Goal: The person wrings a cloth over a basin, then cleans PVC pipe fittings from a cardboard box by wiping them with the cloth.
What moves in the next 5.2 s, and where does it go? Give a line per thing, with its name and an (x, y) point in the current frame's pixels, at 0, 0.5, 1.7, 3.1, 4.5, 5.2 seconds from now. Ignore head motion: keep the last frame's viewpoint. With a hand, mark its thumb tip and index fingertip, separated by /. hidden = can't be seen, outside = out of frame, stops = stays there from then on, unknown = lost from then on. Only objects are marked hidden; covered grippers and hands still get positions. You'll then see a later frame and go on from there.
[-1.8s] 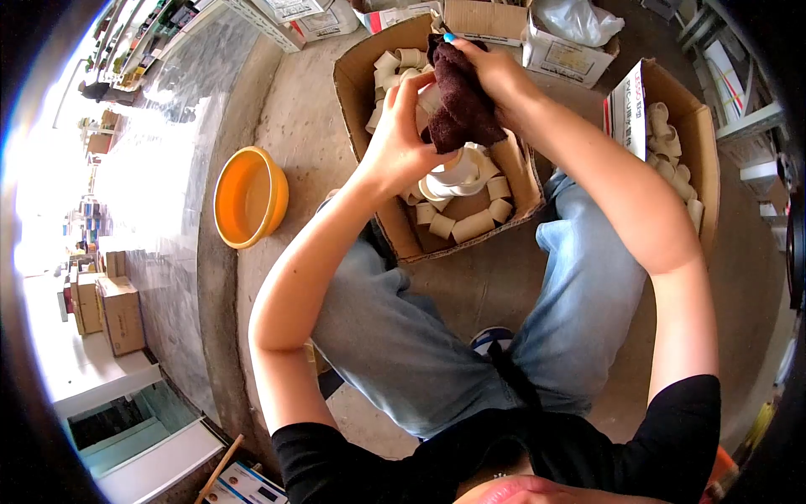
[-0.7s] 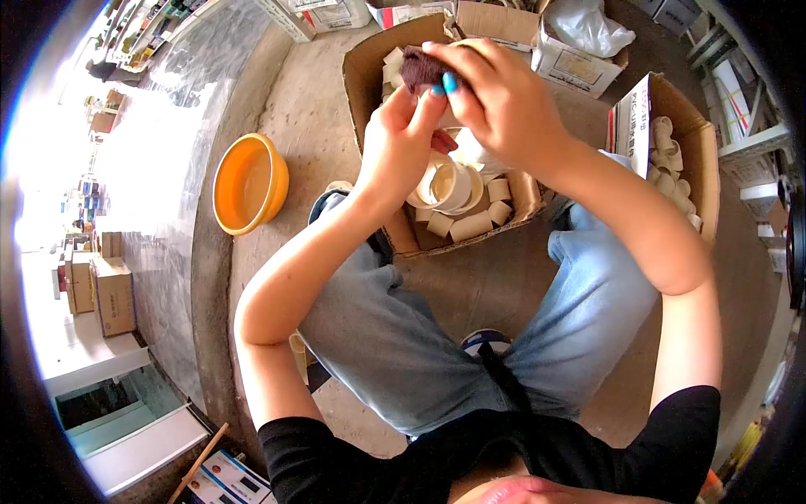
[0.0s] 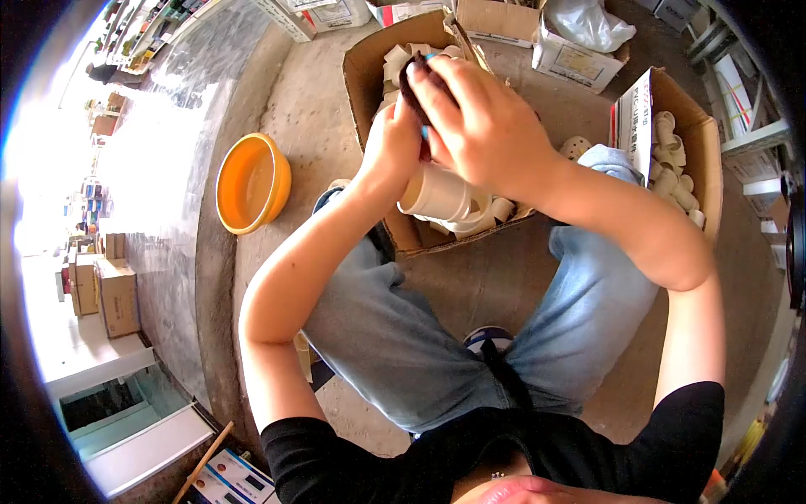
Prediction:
dark brown cloth: (417, 86) (465, 71) (486, 86) (418, 129) (505, 88) (483, 133)
bunch of white PVC pipe fittings: (443, 186) (457, 148) (450, 129) (417, 150) (432, 138) (440, 132)
left hand: (407, 87)/(434, 100) (414, 87)/(457, 121) (460, 125)/(409, 90) (442, 134)/(397, 56) (415, 103)/(364, 39) (450, 127)/(414, 53)
right hand: (431, 132)/(424, 76) (451, 130)/(435, 53) (486, 56)/(462, 32) (434, 167)/(407, 145) (503, 39)/(486, 4) (455, 111)/(451, 70)

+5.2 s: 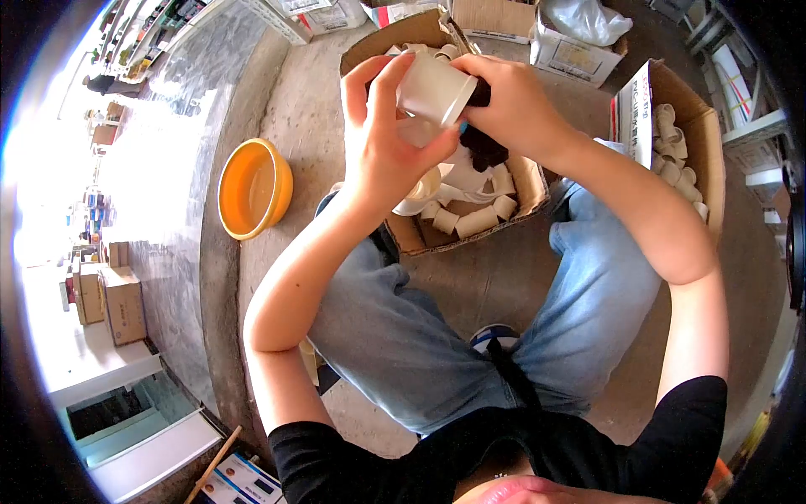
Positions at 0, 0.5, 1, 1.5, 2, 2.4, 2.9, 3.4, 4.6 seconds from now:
dark brown cloth: (482, 132) (486, 79) (478, 92) (488, 113) (482, 96) (527, 151) (451, 77) (452, 81) (474, 105)
bunch of white PVC pipe fittings: (438, 132) (429, 127) (413, 136) (415, 158) (428, 154) (448, 167) (414, 126) (425, 151) (422, 119)
left hand: (448, 128)/(409, 53) (449, 129)/(402, 80) (441, 147)/(389, 76) (444, 178)/(364, 87) (427, 133)/(389, 97) (463, 199)/(431, 114) (357, 59)/(381, 70) (374, 73)/(408, 98) (417, 109)/(387, 54)
right hand: (454, 110)/(448, 69) (462, 97)/(482, 43) (494, 98)/(482, 35) (472, 146)/(437, 125) (475, 104)/(456, 66) (475, 129)/(479, 160) (469, 105)/(425, 65) (463, 102)/(424, 86) (441, 124)/(434, 90)

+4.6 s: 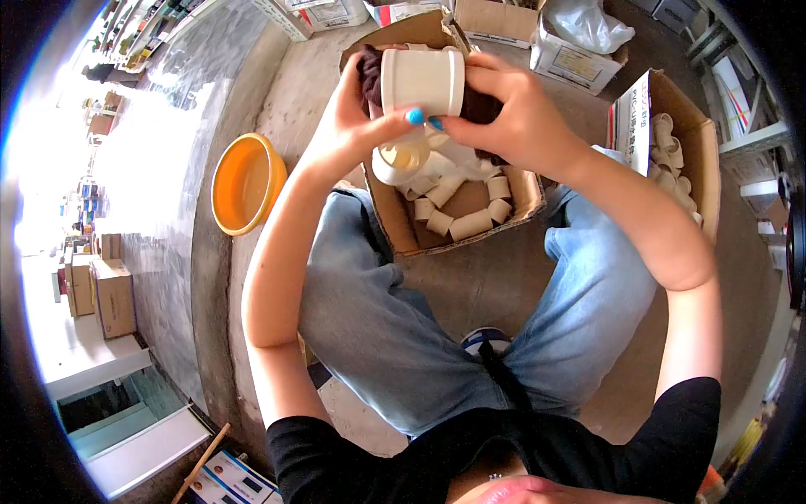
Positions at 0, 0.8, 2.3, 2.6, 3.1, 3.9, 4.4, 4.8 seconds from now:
dark brown cloth: (479, 107) (476, 111) (499, 124) (471, 90) (505, 132) (496, 115) (528, 146) (515, 134)
bunch of white PVC pipe fittings: (426, 120) (430, 136) (445, 148) (438, 131) (447, 140) (439, 116) (455, 138) (450, 140)
left hand: (422, 109)/(393, 52) (422, 132)/(418, 78) (415, 130)/(433, 77) (425, 166)/(433, 85) (437, 144)/(433, 90) (430, 138)/(416, 72) (405, 130)/(429, 97) (450, 163)/(436, 87)
right hand: (445, 126)/(439, 91) (468, 128)/(438, 93) (464, 143)/(447, 107) (486, 137)/(465, 123) (475, 151)/(457, 125) (475, 125)/(467, 88) (489, 145)/(461, 126) (481, 137)/(464, 108)

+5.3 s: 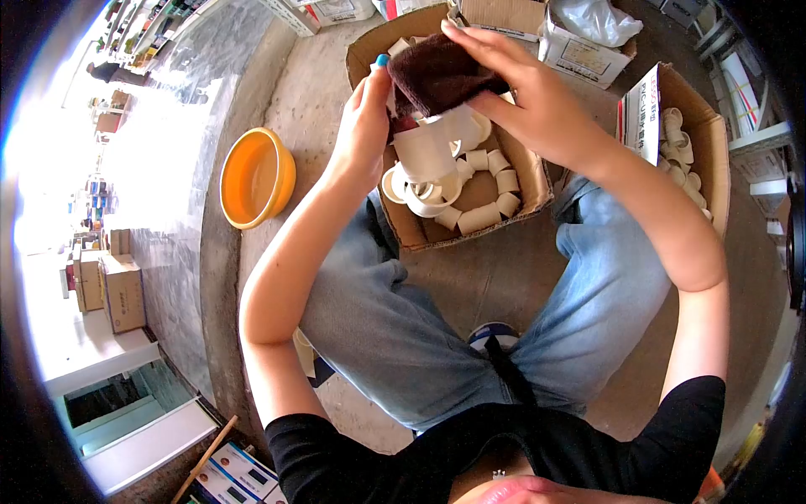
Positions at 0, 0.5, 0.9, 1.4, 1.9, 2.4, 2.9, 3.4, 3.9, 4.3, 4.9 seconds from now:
dark brown cloth: (441, 76) (415, 111) (410, 115) (417, 35) (538, 54) (562, 117) (518, 173) (524, 133) (523, 114) (599, 160) (574, 88)
bunch of white PVC pipe fittings: (428, 145) (441, 182) (420, 191) (437, 158) (433, 134) (431, 143) (424, 136) (448, 153) (462, 113) (462, 191) (433, 185)
left hand: (379, 64)/(408, 77) (372, 82)/(430, 83) (373, 73)/(431, 89) (398, 70)/(427, 120) (364, 78)/(423, 95) (322, 86)/(400, 78) (330, 81)/(402, 81) (377, 80)/(383, 93) (449, 117)/(458, 83) (380, 122)/(451, 128) (315, 76)/(420, 76)
right hand: (472, 89)/(448, 29) (442, 129)/(407, 110) (420, 143)/(385, 86) (404, 38)/(424, 39) outside (551, 94)/(499, 71) (494, 147)/(489, 138) (499, 70)/(488, 84) (507, 40)/(486, 57) (596, 85)/(563, 92) outside

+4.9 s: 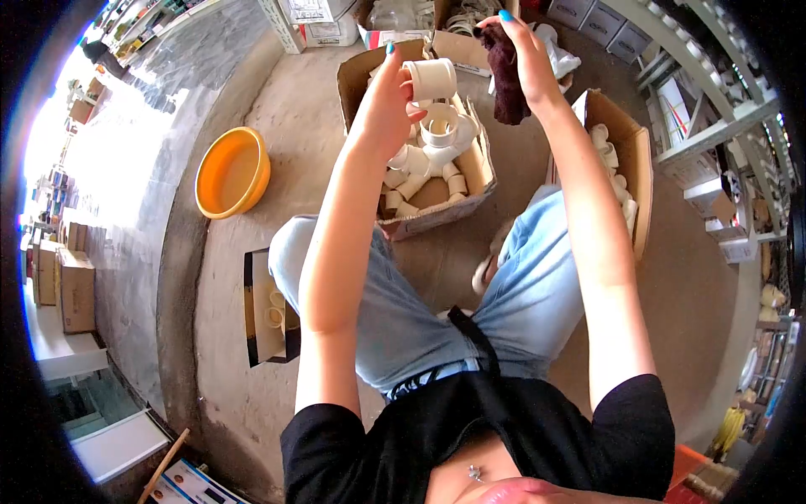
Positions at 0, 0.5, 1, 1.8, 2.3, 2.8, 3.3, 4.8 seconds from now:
dark brown cloth: (505, 73) (433, 71) (433, 82) (438, 86) (467, 108) (452, 80) (448, 98) (473, 102)
bunch of white PVC pipe fittings: (432, 123) (393, 86) (423, 103) (421, 103) (444, 95) (426, 85) (424, 91) (452, 105)
left hand: (388, 52)/(430, 69) (420, 101)/(421, 75) (431, 111)/(433, 107) (435, 118)/(438, 110) (446, 108)/(452, 99) (439, 88)/(446, 94) (415, 89)/(438, 101) (474, 127)/(435, 98)
right hand: (505, 23)/(483, 27) (428, 86)/(418, 67) (440, 85)/(433, 77) (447, 92)/(438, 82) (462, 85)/(450, 83) (465, 73)/(442, 73) (441, 99)/(439, 82) (476, 84)/(459, 92)

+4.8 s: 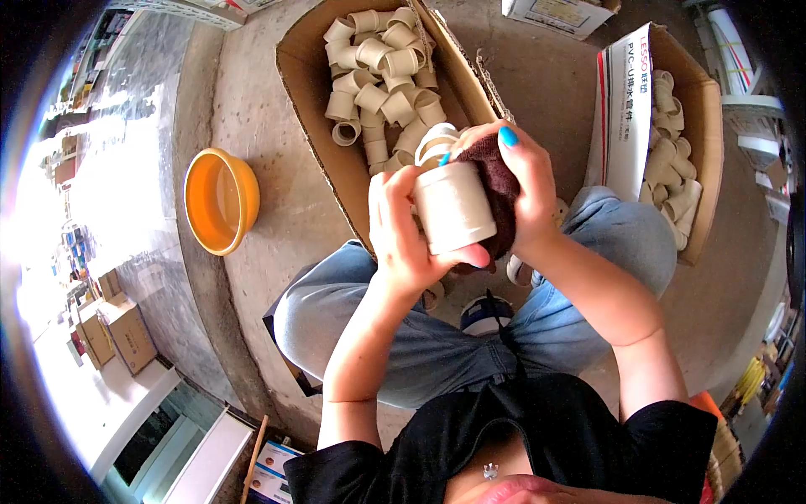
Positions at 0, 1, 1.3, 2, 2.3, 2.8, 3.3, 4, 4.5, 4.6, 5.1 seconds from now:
dark brown cloth: (495, 189) (464, 166) (464, 205) (493, 181) (496, 194) (451, 183) (444, 211) (443, 247) (458, 194) (462, 174) hidden
bunch of white PVC pipe fittings: (451, 195) (429, 189) (430, 201) (453, 194) (469, 205) (431, 187) (404, 194) (413, 216) (418, 199) (435, 193) hidden
left hand: (496, 259)/(414, 173) (485, 256)/(396, 169) (459, 207)/(424, 152) (490, 246)/(416, 157) (504, 270)/(452, 163) (481, 234)/(423, 165) (288, 219)/(368, 167) (348, 220)/(401, 172) (346, 207)/(388, 155) (375, 207)/(394, 145) (425, 256)/(418, 188)
right hand: (499, 138)/(463, 154) (470, 145)/(424, 111) (456, 195)/(406, 146) (487, 156)/(472, 151) (474, 183)/(481, 175) (445, 189)/(430, 136) (455, 183)/(422, 152) (459, 229)/(410, 178) (482, 161)/(459, 151) (485, 129)/(470, 127) (429, 191)/(420, 181)

